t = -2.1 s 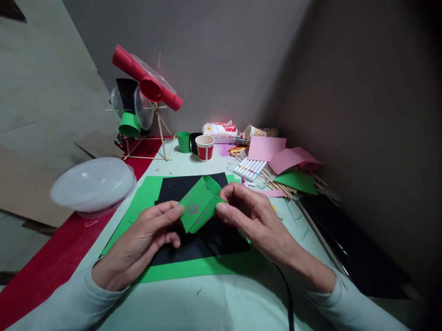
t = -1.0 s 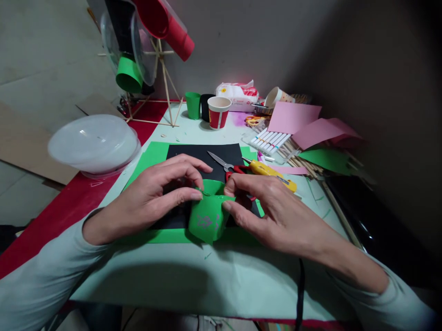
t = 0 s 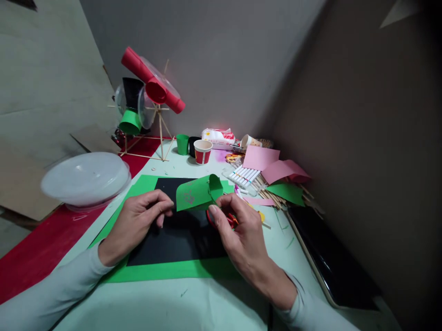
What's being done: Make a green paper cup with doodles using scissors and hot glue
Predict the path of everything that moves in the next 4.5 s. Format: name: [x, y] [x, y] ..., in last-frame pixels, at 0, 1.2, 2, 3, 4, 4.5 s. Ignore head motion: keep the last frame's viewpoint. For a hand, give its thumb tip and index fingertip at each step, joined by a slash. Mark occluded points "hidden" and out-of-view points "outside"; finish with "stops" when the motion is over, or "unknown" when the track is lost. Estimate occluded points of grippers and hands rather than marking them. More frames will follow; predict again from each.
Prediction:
green paper cup with doodles: [198, 193] [194, 194] [189, 202] [186, 202] [183, 205] [174, 194]
left hand: [175, 199]/[171, 212] [164, 185]/[173, 201] [189, 208]/[194, 220] [188, 206]/[181, 217] [186, 203]/[177, 222] [174, 194]/[160, 206]
right hand: [213, 207]/[217, 217] [209, 200]/[213, 210] [203, 209]/[206, 220] [199, 212]/[201, 216] [196, 214]/[207, 186] [218, 192]/[219, 206]

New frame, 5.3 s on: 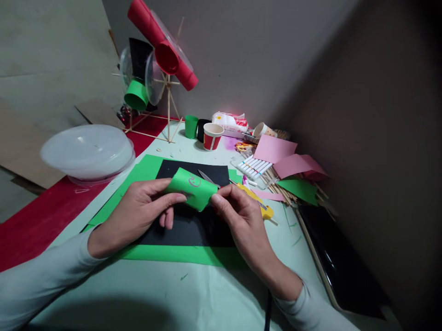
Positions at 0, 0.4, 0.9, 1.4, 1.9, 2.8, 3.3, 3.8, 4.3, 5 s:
green paper cup with doodles: [193, 188] [184, 186] [177, 190] [170, 190] [170, 190] [170, 190] [183, 211] [189, 209] [206, 180] [183, 184]
left hand: [187, 196]/[178, 213] [181, 184]/[170, 194] [169, 191]/[185, 194] [165, 180]/[177, 166] [165, 194]/[165, 188] [164, 191]/[167, 199] [166, 213]/[168, 227] [173, 206]/[183, 203] [186, 192]/[184, 189] [165, 175]/[169, 171]
right hand: [212, 194]/[215, 206] [234, 185]/[235, 202] [211, 203]/[214, 220] [211, 201]/[210, 220] [183, 238]/[216, 259] [179, 241]/[171, 251] [185, 191]/[173, 199] [200, 188]/[186, 193] [223, 171]/[221, 171] [216, 174]/[208, 173]

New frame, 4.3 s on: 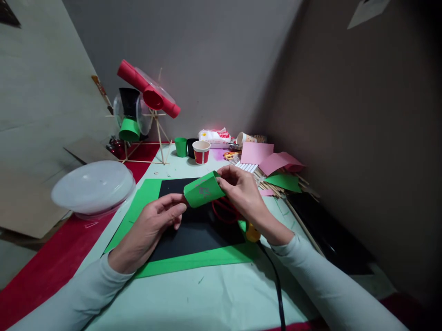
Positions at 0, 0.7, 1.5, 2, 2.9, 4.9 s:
green paper cup with doodles: [204, 190] [184, 198] [187, 201] [194, 197] [191, 197] [204, 175]
red and white paper cup: [201, 152] [201, 152] [201, 152] [201, 152] [201, 152] [217, 147]
left hand: [189, 202]/[187, 202] [169, 193]/[171, 189] [175, 195]/[174, 199] [171, 190]/[176, 195] [177, 193]/[175, 203] [191, 167]/[194, 168]
right hand: [216, 179]/[214, 180] [210, 183]/[204, 183] [207, 185]/[203, 192] [199, 192]/[207, 202] [198, 195]/[210, 206] [217, 148]/[218, 143]

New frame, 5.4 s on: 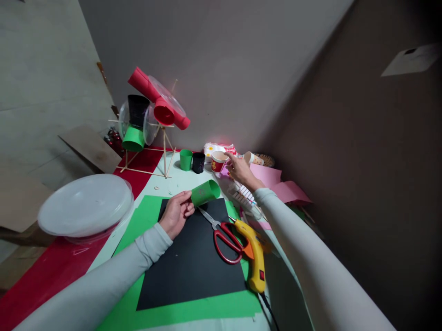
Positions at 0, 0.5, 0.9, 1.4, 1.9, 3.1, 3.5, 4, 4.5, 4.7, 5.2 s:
green paper cup with doodles: [211, 196] [214, 196] [208, 218] [193, 227] [192, 230] [202, 250] [203, 251] [206, 250] [217, 242] [216, 240] [212, 250]

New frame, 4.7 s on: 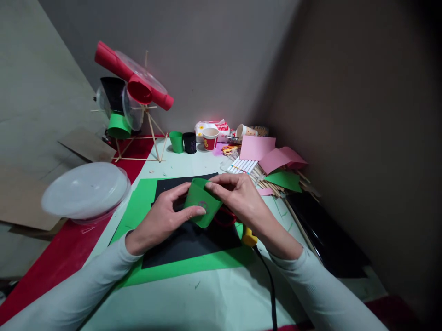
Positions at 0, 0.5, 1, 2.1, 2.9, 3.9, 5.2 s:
green paper cup with doodles: [202, 203] [197, 211] [199, 212] [162, 205] [150, 213] [162, 222] [164, 224]
red-handled scissors: [224, 216] [224, 216] [224, 216] [212, 197] [209, 205] [206, 225] [207, 224]
left hand: [209, 209]/[207, 190] [200, 208]/[200, 206] [201, 210]/[198, 213] [164, 194]/[165, 196] [149, 203]/[156, 198] [159, 212]/[169, 208] [163, 213]/[160, 215]
right hand: [207, 184]/[202, 191] [201, 206]/[200, 201] [203, 205]/[202, 203] [225, 209]/[218, 203] [199, 238]/[197, 204] [199, 246]/[199, 232] [199, 234]/[206, 239]

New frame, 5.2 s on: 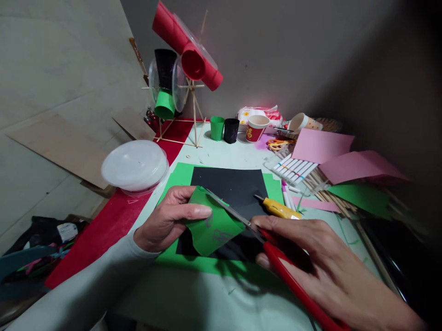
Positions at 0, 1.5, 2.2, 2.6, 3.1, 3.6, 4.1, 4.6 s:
green paper cup with doodles: [213, 223] [219, 228] [218, 233] [220, 233] [217, 230] [220, 231] [219, 234] [220, 238]
left hand: [214, 211]/[207, 211] [219, 219]/[217, 219] [219, 221]/[208, 224] [220, 211]/[218, 219] [220, 206]/[218, 208] [221, 208]/[218, 211] [222, 209]/[219, 213] [226, 214]/[231, 210]
right hand: [254, 247]/[258, 252] [257, 256]/[269, 258] [260, 252]/[268, 259] [266, 251]/[272, 262] [254, 252]/[255, 246] [251, 252]/[254, 249] [252, 250]/[254, 251] [250, 250]/[250, 242]

